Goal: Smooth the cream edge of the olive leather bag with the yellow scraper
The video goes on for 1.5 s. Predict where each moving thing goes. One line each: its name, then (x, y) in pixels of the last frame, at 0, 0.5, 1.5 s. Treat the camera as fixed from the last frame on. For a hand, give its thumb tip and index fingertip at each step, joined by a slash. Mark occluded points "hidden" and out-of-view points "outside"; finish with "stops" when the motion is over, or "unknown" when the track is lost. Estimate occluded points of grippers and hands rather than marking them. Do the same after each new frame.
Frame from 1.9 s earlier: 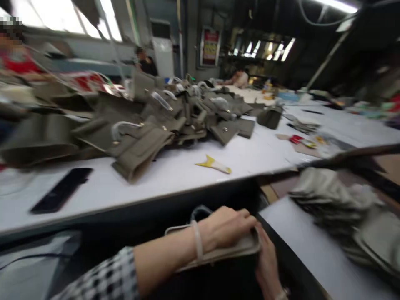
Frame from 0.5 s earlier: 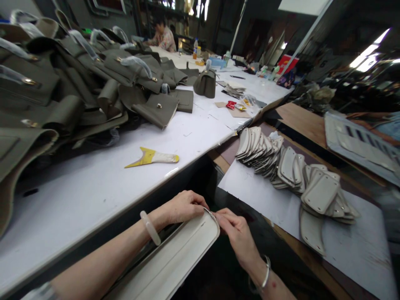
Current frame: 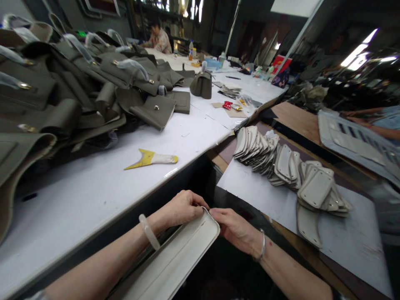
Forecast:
olive leather bag with cream base: (170, 260) (172, 256) (162, 277)
left hand: (201, 212)/(210, 214) (201, 211)/(210, 214) (150, 261)/(160, 230)

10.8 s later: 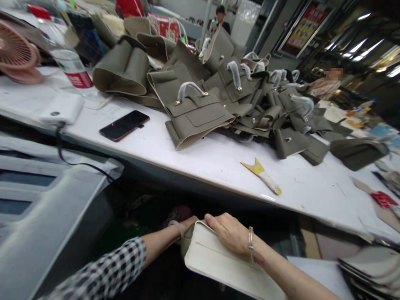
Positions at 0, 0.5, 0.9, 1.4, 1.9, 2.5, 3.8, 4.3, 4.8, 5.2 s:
olive leather bag with cream base: (228, 267) (228, 269) (236, 269) (240, 269) (235, 265) (234, 261) (225, 258) (216, 253) (224, 258) (228, 260)
right hand: (206, 214)/(208, 240) (202, 221)/(196, 230) (207, 225)/(196, 215) (241, 244)/(228, 228) (247, 246)/(234, 234) (263, 255)/(250, 238) unknown

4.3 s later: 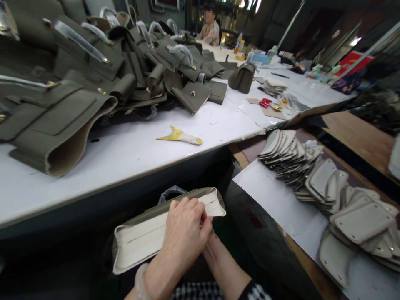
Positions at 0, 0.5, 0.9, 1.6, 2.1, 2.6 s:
olive leather bag with cream base: (161, 231) (162, 231) (162, 231) (164, 223) (166, 221) (169, 223)
left hand: (209, 217)/(203, 225) (208, 215)/(204, 222) (208, 215)/(205, 221) (196, 220)/(197, 225) (188, 226)/(190, 231) (173, 236)/(175, 241)

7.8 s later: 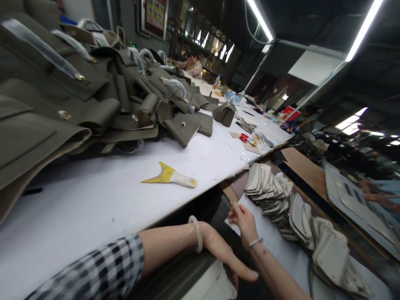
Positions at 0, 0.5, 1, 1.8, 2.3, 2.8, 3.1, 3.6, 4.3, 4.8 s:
olive leather bag with cream base: (194, 282) outside outside outside outside outside outside outside outside outside
yellow scraper with taped handle: (171, 176) (180, 176) outside outside outside outside outside outside (205, 244) (198, 242)
left hand: (250, 284)/outside (226, 294)/(234, 296) (231, 297)/(237, 291) (232, 289)/(240, 268) (228, 281)/(245, 251) (227, 255)/(230, 250) (219, 263)/(218, 253) (221, 262)/(216, 269) (219, 258)/(218, 267) (219, 264)/(210, 289)

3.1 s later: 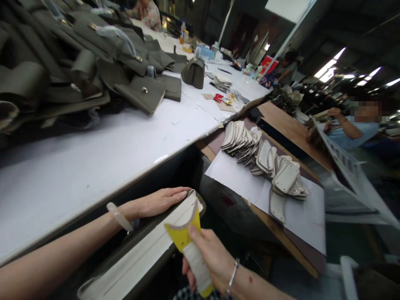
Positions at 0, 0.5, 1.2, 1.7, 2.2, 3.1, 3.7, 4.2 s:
olive leather bag with cream base: (141, 254) (153, 248) (159, 242) (158, 249) (155, 251) (166, 234) stops
yellow scraper with taped handle: (191, 246) (185, 216) (179, 186) (179, 188) (208, 193) (199, 184) (199, 186) (201, 191)
left hand: (189, 193)/(194, 191) (191, 192)/(193, 200) (190, 190)/(194, 199) (191, 194)/(188, 211) (190, 192)/(189, 204) (190, 190)/(189, 184) (190, 191)/(190, 189) (192, 191)/(192, 191)

